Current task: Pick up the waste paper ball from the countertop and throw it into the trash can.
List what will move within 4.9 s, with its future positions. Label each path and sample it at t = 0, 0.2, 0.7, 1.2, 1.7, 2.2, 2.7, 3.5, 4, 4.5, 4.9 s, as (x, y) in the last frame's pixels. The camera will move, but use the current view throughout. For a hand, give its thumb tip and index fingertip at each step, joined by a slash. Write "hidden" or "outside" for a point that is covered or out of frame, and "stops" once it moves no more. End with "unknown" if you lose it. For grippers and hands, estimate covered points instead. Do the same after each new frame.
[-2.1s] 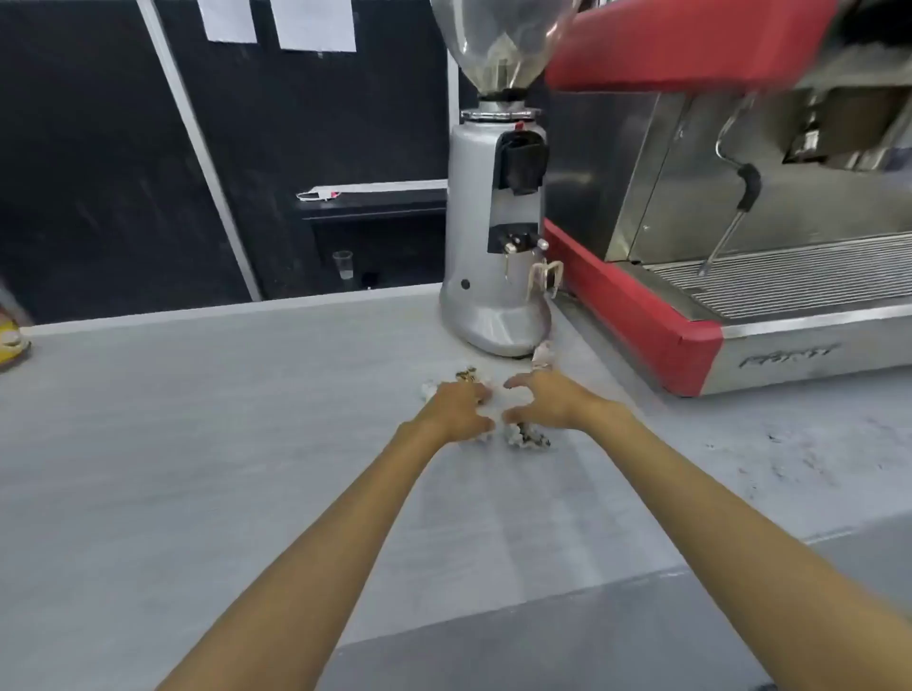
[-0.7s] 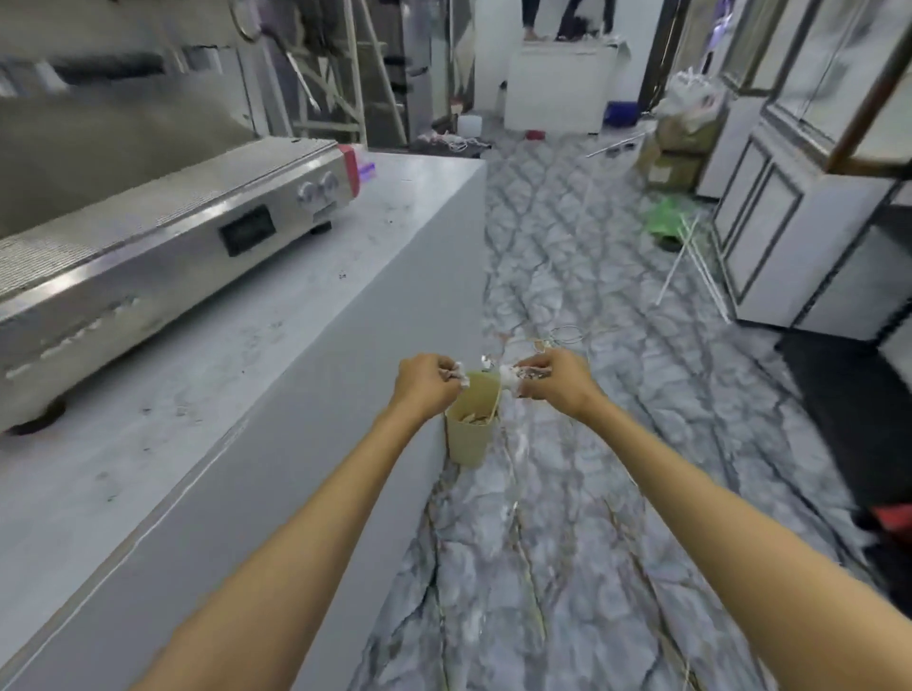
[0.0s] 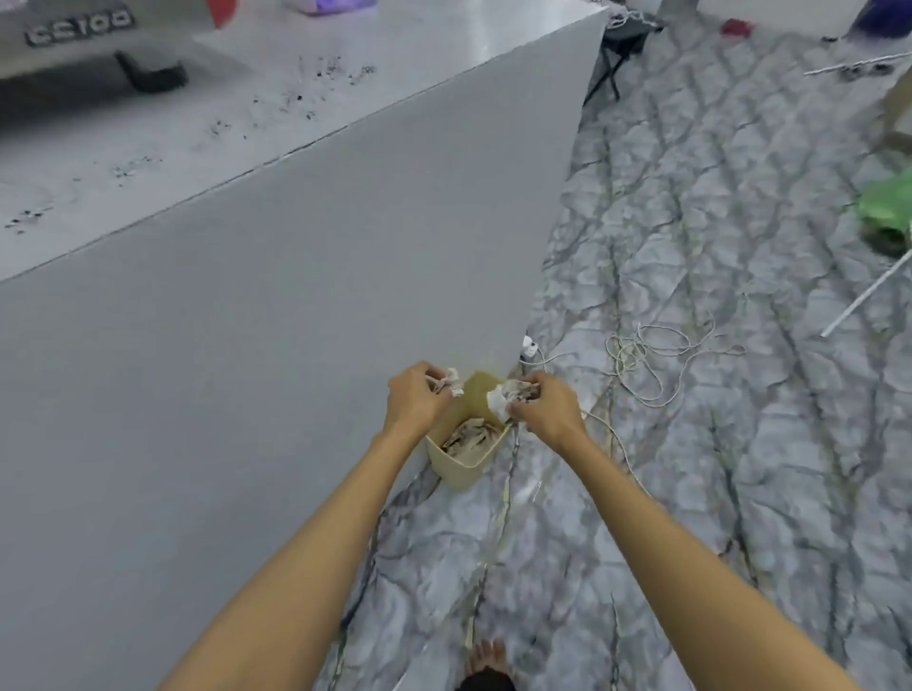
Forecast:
stained crumpled paper ball: hidden hidden hidden hidden hidden hidden hidden hidden outside (455, 392) (468, 378)
white crumpled paper ball: hidden hidden hidden outside outside outside outside hidden outside (524, 408) (496, 382)
left hand: (459, 389)/(445, 382) (463, 382)/(456, 375) (485, 359)/(473, 350) (123, 283)/(93, 261) unknown
right hand: (514, 411)/(518, 391) (502, 394)/(508, 377) (513, 359)/(513, 348) (164, 208)/(153, 181) unknown

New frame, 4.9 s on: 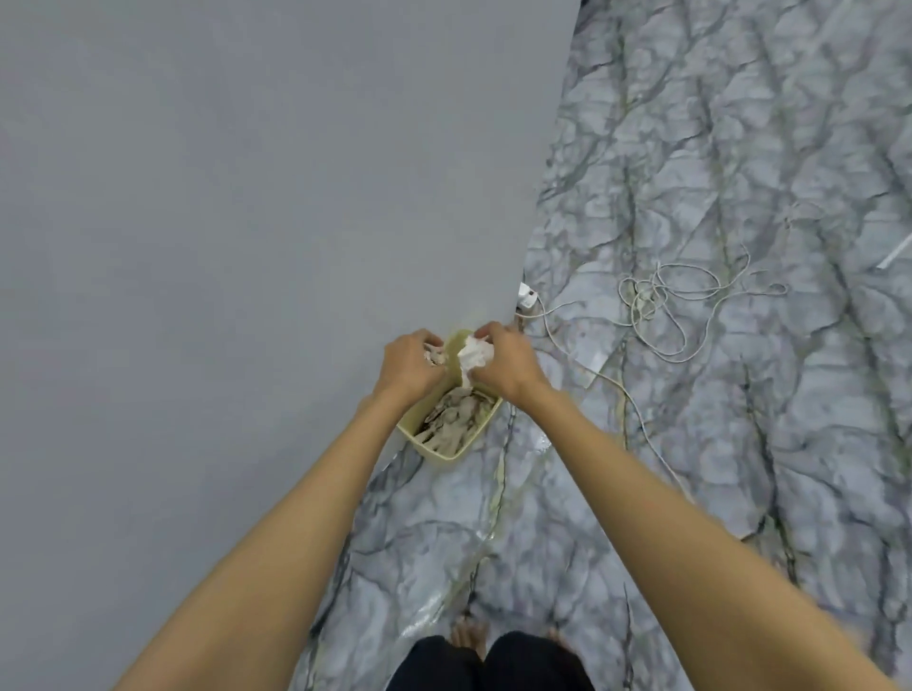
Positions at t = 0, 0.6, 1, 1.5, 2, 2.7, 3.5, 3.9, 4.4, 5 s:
left hand: (443, 367)/(439, 345) (386, 246)/(362, 208) unknown
right hand: (473, 371)/(479, 334) (422, 223)/(416, 174) unknown

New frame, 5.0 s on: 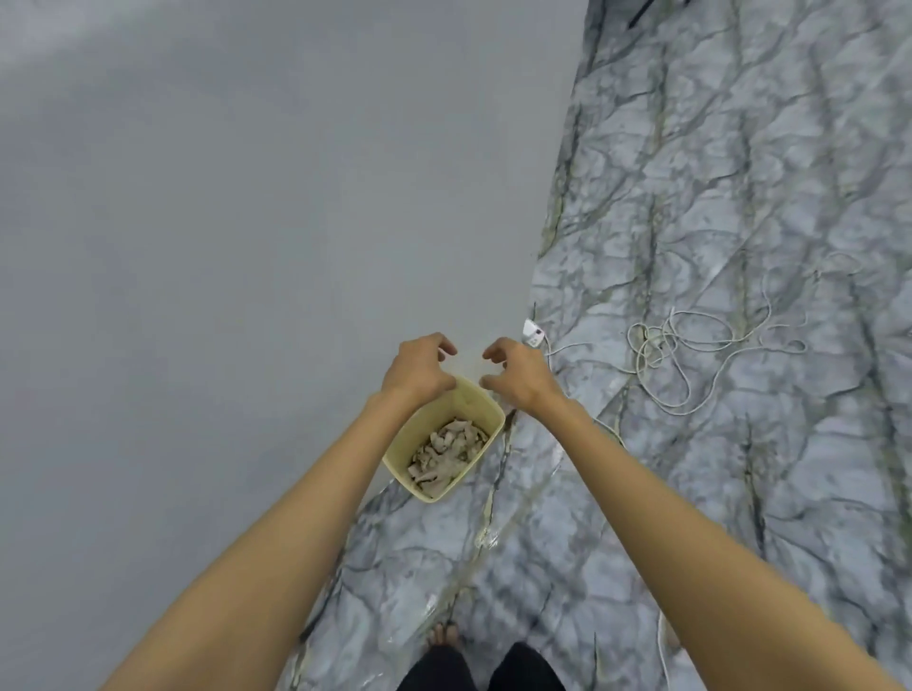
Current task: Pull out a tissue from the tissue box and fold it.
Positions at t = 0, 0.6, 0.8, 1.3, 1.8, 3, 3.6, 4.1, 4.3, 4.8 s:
left hand: (457, 382)/(453, 352) outside outside outside outside unknown
right hand: (482, 378)/(485, 352) outside outside outside outside unknown

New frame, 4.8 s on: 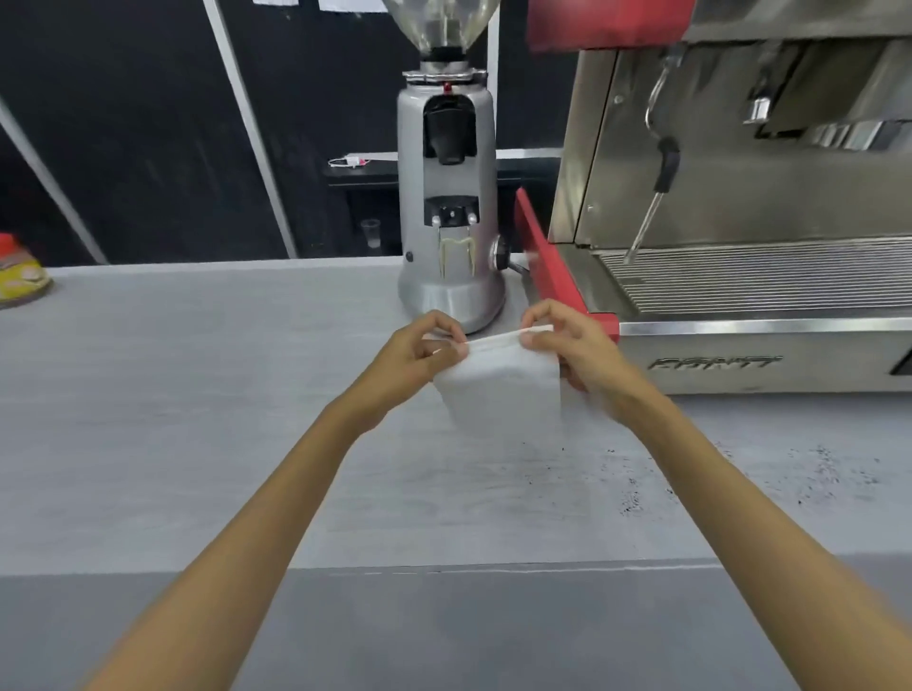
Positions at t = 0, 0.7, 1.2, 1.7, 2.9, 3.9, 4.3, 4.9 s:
white tissue: (499, 385) (490, 372) (489, 371) (511, 363) (488, 362) (475, 342) (458, 346) (447, 358)
left hand: (471, 345)/(467, 347) (470, 322)/(462, 322) (458, 323)/(464, 310) (466, 329)/(474, 330) (455, 326)/(454, 326) (444, 331)/(454, 326) (427, 341)/(434, 326) (421, 354)/(423, 344)
right hand: (514, 338)/(521, 334) (515, 331)/(516, 327) (513, 322)/(512, 308) (530, 322)/(525, 313) (509, 329)/(518, 328) (507, 324)/(505, 324) (494, 346)/(488, 337) (481, 357)/(471, 349)

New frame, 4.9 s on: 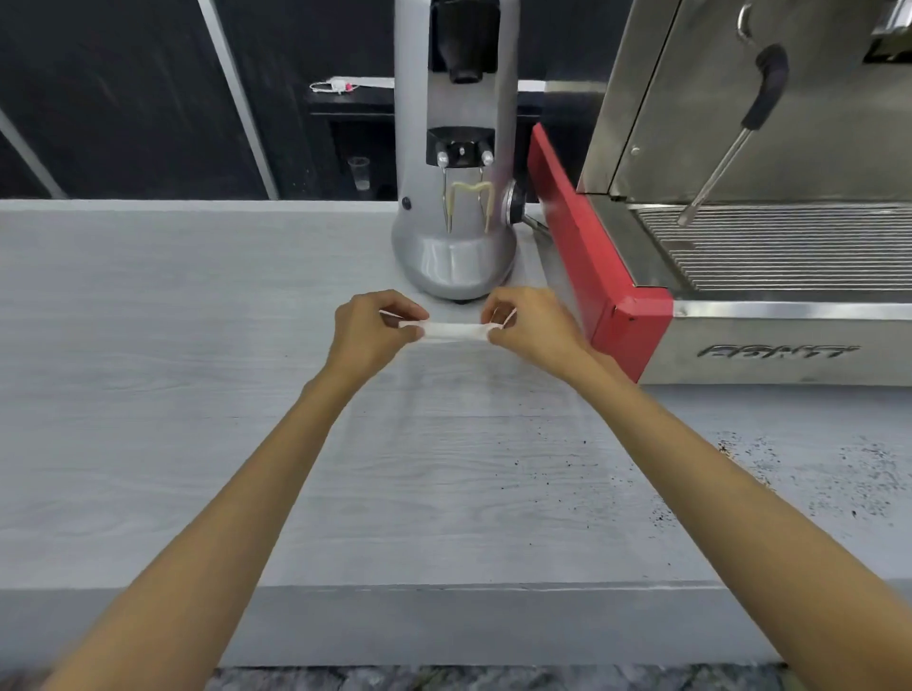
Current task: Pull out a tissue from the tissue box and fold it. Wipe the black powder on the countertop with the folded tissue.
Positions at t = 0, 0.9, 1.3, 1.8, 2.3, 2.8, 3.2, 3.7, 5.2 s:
white tissue: (453, 332) (491, 381) (517, 461) (385, 359) (459, 433) (374, 406) (437, 426) (600, 476) (639, 414)
left hand: (422, 327)/(425, 314) (454, 368)/(467, 367) (476, 449)/(490, 445) (337, 358)/(357, 355) (416, 436)/(437, 420) (319, 403)/(344, 401) (396, 435)/(414, 425) (575, 498)/(584, 480) (597, 404)/(609, 400)
right hand: (494, 332)/(482, 321) (545, 380)/(527, 381) (560, 452)/(546, 452) (424, 336)/(406, 340) (491, 410)/(483, 413) (412, 389)/(395, 393) (466, 388)/(454, 395) (624, 433)/(604, 440) (705, 413)/(669, 413)

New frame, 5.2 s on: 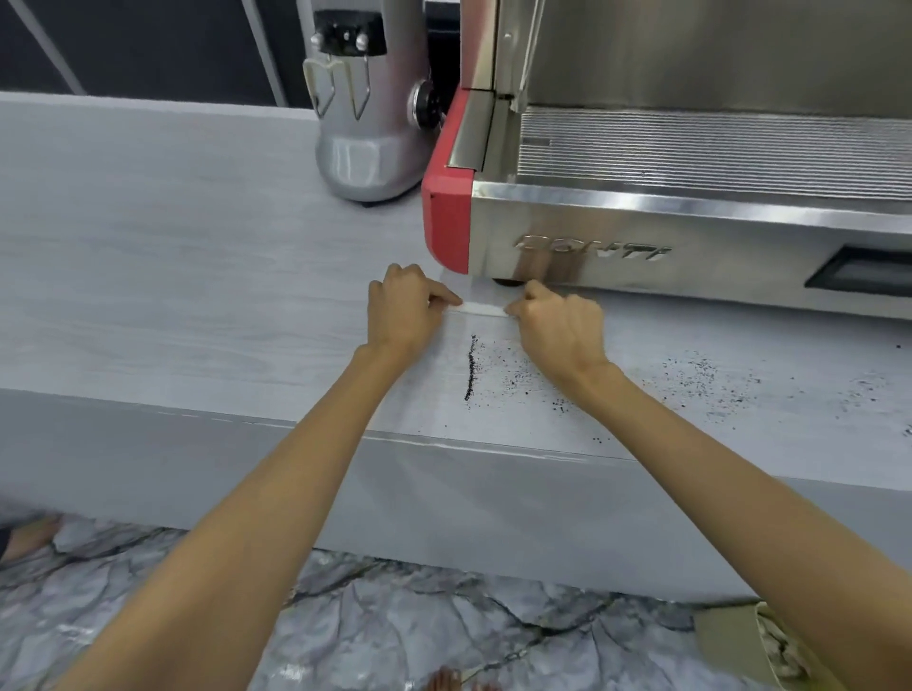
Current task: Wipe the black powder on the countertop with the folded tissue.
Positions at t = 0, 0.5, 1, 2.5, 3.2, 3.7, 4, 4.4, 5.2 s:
white tissue: (482, 309) (509, 354) (556, 314) (572, 370) (480, 360) (593, 386) (656, 388) (585, 390) (700, 356)
left hand: (438, 294)/(457, 294) (467, 335)/(483, 332) (521, 305)/(536, 299) (531, 348)/(546, 349) (441, 376)/(459, 372) (572, 410)/(579, 396) (643, 411)/(647, 397) (584, 427)/(588, 412) (659, 364)/(667, 351)
right hand: (542, 313)/(516, 313) (560, 334)/(544, 332) (615, 311)/(588, 306) (623, 354)/(607, 354) (505, 326)/(495, 332) (603, 341)/(590, 349) (663, 341)/(649, 351) (585, 341)/(570, 351) (745, 331)/(724, 327)

